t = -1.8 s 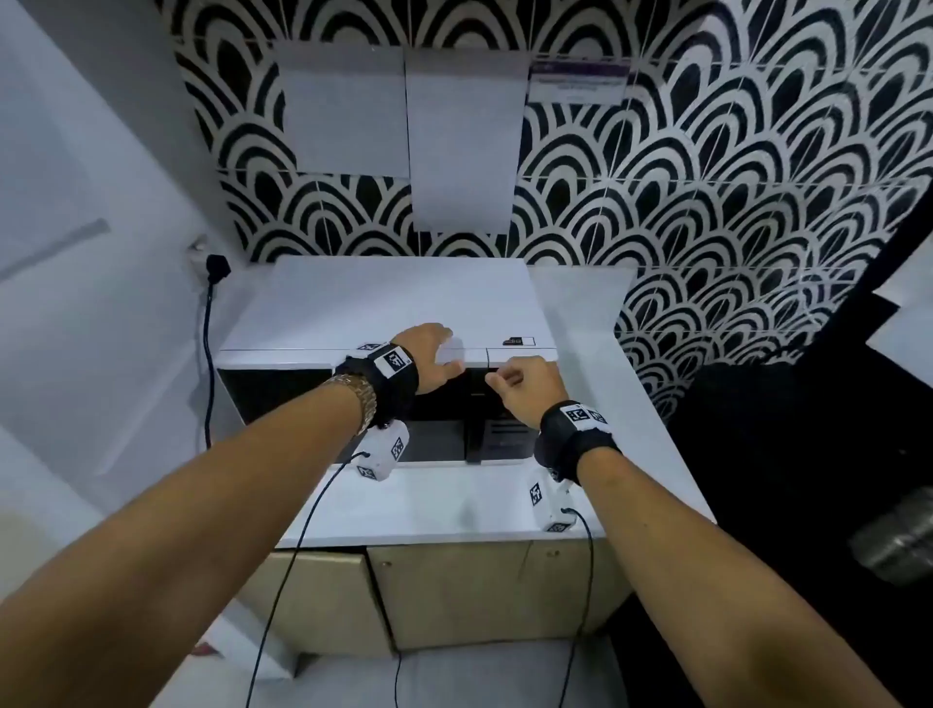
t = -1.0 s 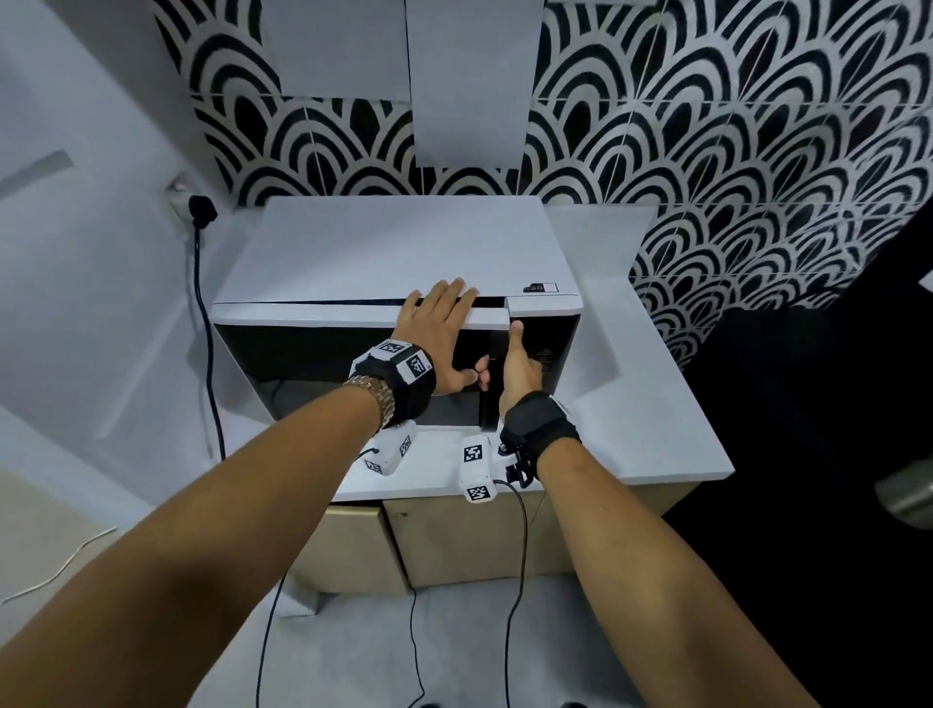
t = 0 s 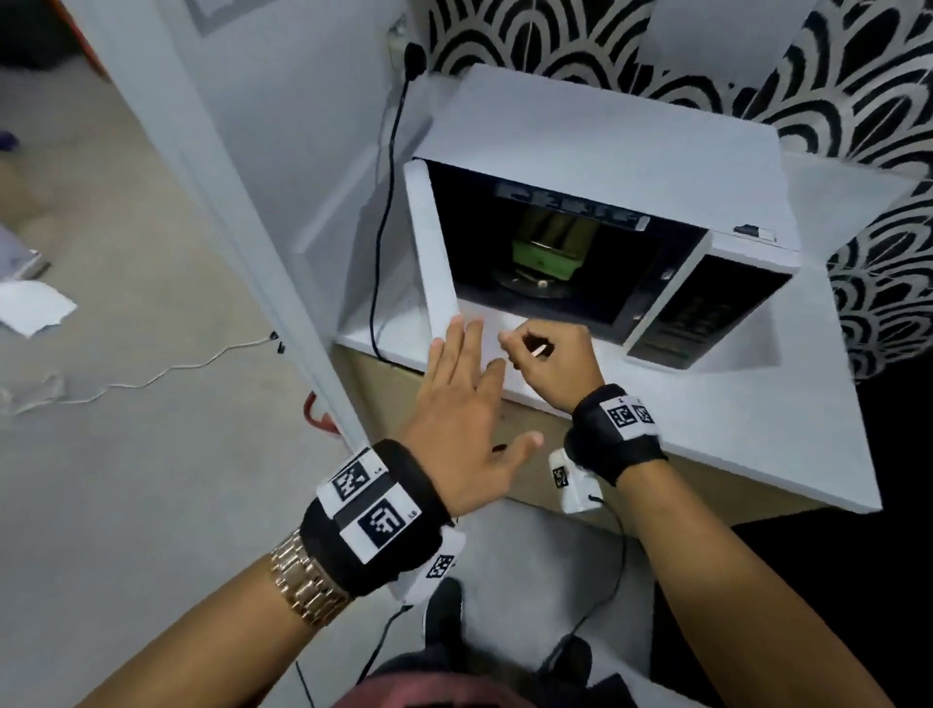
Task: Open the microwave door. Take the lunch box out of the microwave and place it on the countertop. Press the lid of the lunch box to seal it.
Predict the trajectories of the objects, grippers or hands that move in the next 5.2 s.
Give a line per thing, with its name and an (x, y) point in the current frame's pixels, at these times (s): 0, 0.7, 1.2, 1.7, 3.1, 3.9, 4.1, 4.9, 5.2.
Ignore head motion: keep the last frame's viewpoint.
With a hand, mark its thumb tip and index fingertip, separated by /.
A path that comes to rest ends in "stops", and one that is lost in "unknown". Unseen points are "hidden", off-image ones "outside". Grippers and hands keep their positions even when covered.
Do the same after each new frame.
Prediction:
microwave door: (436, 299) (325, 319) (576, 278) stops
green and yellow lunch box: (553, 244) (553, 244) (553, 244) (548, 259) (680, 424) (797, 409) (787, 406) (760, 356) (740, 338)
left hand: (540, 427)/(504, 350) (472, 399)/(434, 321) (504, 265)/(494, 246) (521, 252)/(513, 255) (644, 411)/(623, 387) (767, 426)/(758, 384) (787, 463)/(797, 407) (804, 431)/(810, 374) (791, 423)/(795, 354)
right hand: (503, 332)/(507, 355) (443, 342)/(434, 348) (571, 263)/(577, 267) (575, 267)/(570, 281) (748, 419)/(731, 419) (811, 426)/(830, 398) (807, 420)/(825, 391) (822, 381)/(810, 337) (779, 331)/(777, 303)

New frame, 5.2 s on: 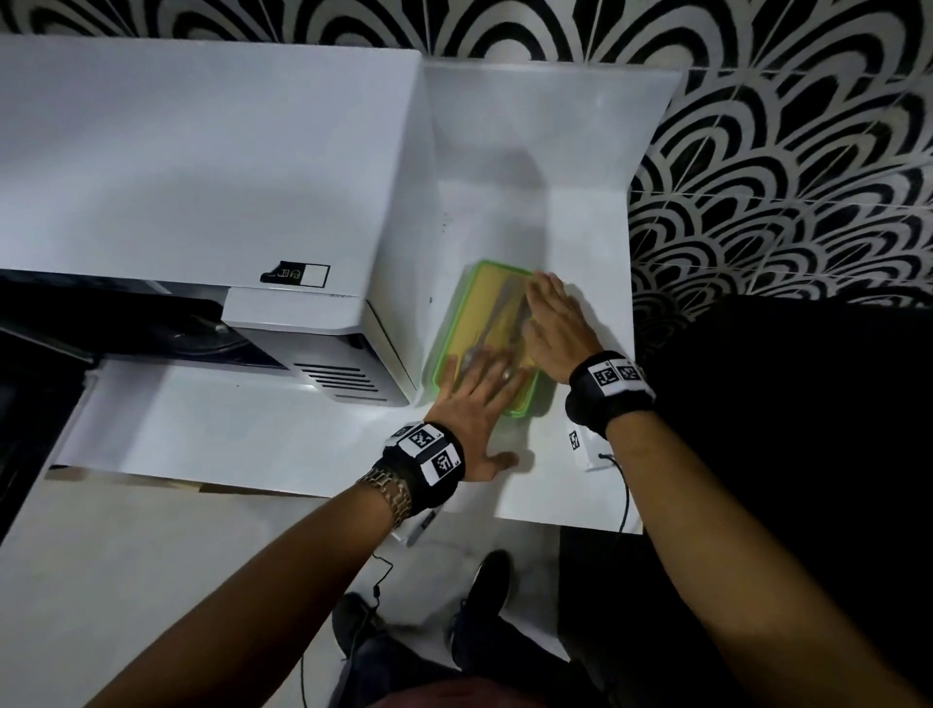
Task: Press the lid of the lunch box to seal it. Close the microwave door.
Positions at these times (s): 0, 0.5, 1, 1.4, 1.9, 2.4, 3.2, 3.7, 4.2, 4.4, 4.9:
microwave door: (29, 416) (29, 416) (29, 416) (29, 416) (29, 416) (29, 416) outside (37, 394) (105, 347) (103, 331) (102, 334)
green and yellow lunch box: (493, 337) (485, 318) (481, 319) (452, 363) stops
left hand: (522, 459)/(526, 365) (528, 441)/(519, 344) (510, 462)/(502, 362) (429, 506)/(425, 438) (124, 592)/(109, 534) outside (118, 694)/(132, 677) (190, 560)/(194, 550) (288, 416)/(251, 445) (298, 396)/(269, 419) (302, 389)/(273, 416)
right hand: (530, 323)/(531, 283) (499, 298)/(515, 259) (504, 320)/(516, 273) (453, 426)/(454, 419) (126, 514)/(119, 500) outside outside (55, 510)/(48, 436) (289, 286)/(324, 327) (314, 254)/(331, 305) (304, 251)/(326, 305)

